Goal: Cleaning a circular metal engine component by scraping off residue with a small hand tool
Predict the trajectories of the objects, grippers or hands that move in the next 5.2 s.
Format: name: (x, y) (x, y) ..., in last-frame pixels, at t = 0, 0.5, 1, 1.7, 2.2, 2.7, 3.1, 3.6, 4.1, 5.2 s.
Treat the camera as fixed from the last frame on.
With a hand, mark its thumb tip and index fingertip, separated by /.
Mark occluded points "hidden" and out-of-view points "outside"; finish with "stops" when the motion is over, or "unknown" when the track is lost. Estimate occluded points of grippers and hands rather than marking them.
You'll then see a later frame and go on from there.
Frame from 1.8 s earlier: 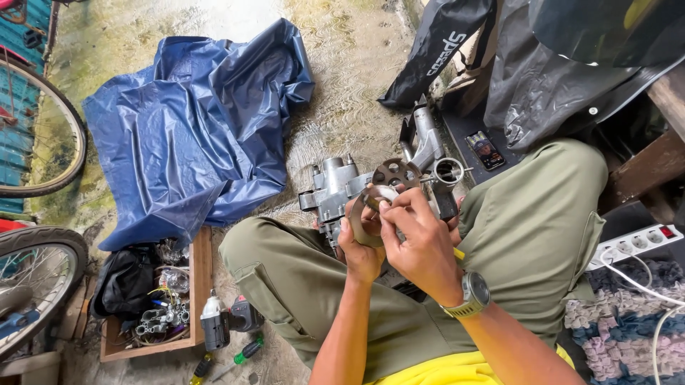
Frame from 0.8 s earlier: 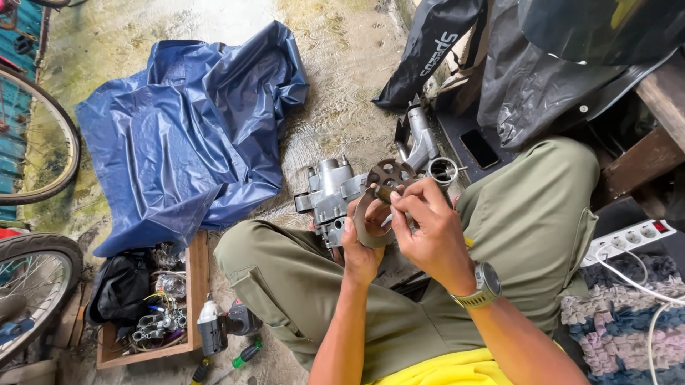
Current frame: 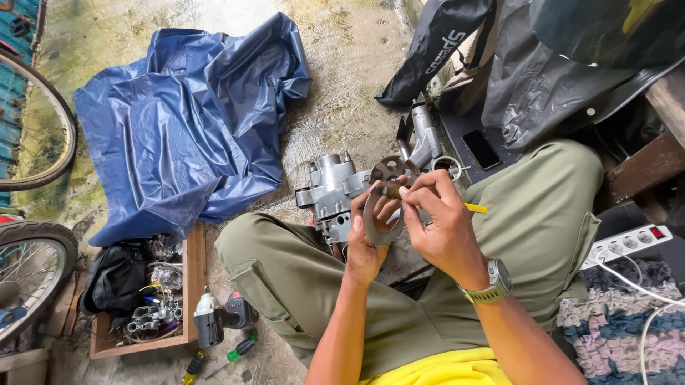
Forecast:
yellow utility knife: (432, 200) (434, 198) (435, 201) (435, 196) (437, 199) (436, 200) (452, 207) (448, 213) (453, 209) (425, 205)
left hand: (354, 218)/(377, 186) (354, 219)/(378, 185) (357, 218)/(378, 186) (356, 213)/(379, 188) (359, 213)/(382, 191) (359, 213)/(381, 194) (359, 216)/(381, 201) (351, 213)/(379, 202) (356, 213)/(382, 197) (357, 212)/(383, 198)
right hand: (404, 196)/(403, 202) (406, 199)/(405, 203) (404, 205)/(399, 205) (414, 196)/(409, 190) (412, 198)/(407, 198) (405, 202)/(401, 203) (396, 207)/(392, 208) (385, 215)/(381, 216) (389, 206)/(387, 212) (398, 196)/(396, 201)

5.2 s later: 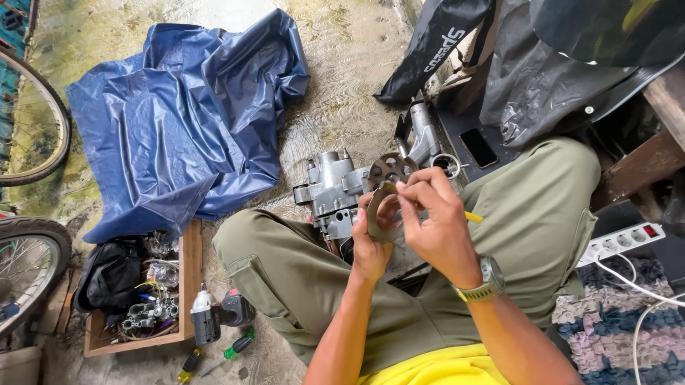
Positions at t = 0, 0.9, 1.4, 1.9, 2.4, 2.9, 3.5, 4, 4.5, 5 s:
yellow utility knife: (426, 201) (423, 207) (423, 209) (422, 209) (458, 226) (454, 229) (457, 228) (462, 232) stops
right hand: (399, 193)/(397, 197) (397, 195)/(394, 198) (394, 198)/(392, 203) (393, 197)/(392, 202) (387, 204)/(386, 211) (381, 209)/(380, 212) (387, 203)/(385, 210) stops

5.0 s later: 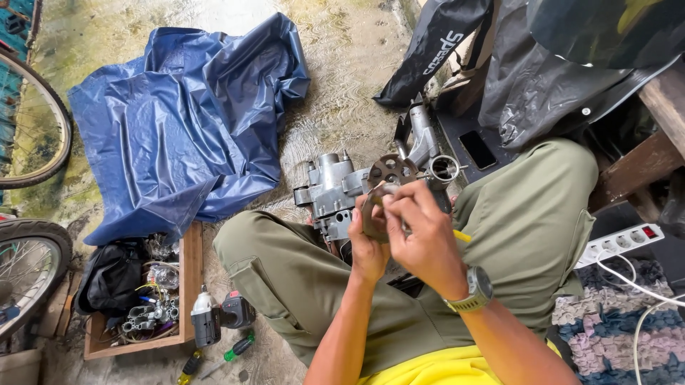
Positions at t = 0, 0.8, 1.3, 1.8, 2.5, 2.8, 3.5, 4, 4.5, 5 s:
yellow utility knife: (458, 234) (420, 208) (420, 208) (418, 209) (456, 234) stops

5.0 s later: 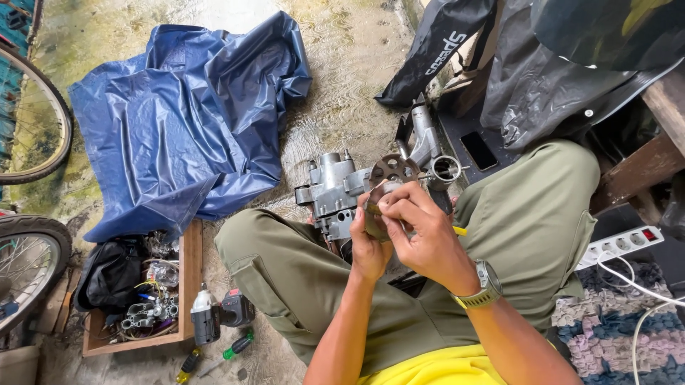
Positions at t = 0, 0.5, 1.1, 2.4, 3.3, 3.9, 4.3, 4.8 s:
yellow utility knife: (457, 230) (461, 232) (457, 234) (456, 236) (457, 234) (464, 235) (474, 237) (469, 234)
right hand: (386, 210)/(384, 215) (389, 209)/(387, 215) (385, 211)/(383, 216) (384, 211)/(384, 217) (386, 210)/(386, 215) (390, 211)/(388, 216) (400, 212)/(398, 217) (395, 211)/(392, 217)

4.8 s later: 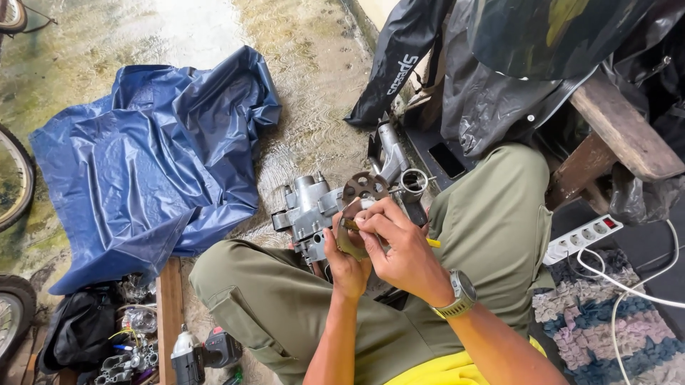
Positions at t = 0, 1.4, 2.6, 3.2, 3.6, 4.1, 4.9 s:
yellow utility knife: (431, 242) (426, 239) (432, 242) (429, 250) (426, 250) (432, 246) (402, 207)
left hand: (325, 235)/(356, 218) (326, 229)/(347, 201) (335, 236)/(359, 216) (333, 235)/(356, 218) (333, 236)/(357, 215) (330, 237)/(353, 218) (326, 233)/(348, 202)
right hand: (361, 228)/(359, 233) (359, 226)/(358, 232) (360, 230)/(361, 233) (358, 232)/(359, 237) (356, 234)/(358, 240) (362, 223)/(362, 227) (389, 202)/(386, 200)

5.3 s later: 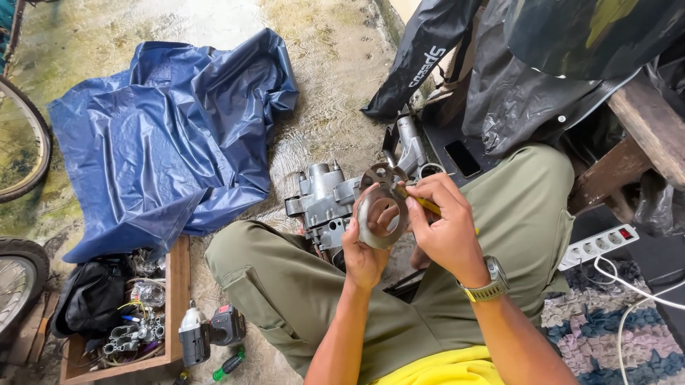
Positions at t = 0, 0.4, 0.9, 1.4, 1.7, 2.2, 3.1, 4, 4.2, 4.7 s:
left hand: (348, 219)/(371, 187) (354, 224)/(379, 197) (358, 227)/(382, 211) (357, 227)/(385, 211) (358, 226)/(386, 210) (359, 225)/(386, 210) (349, 220)/(372, 194) (358, 225)/(387, 210) stops
right hand: (409, 199)/(407, 193) (398, 205)/(396, 204) (401, 202)/(404, 208) (403, 201)/(408, 207) (402, 202)/(406, 210) (403, 203)/(407, 212) (408, 202)/(406, 199) (406, 203)/(406, 209) stops

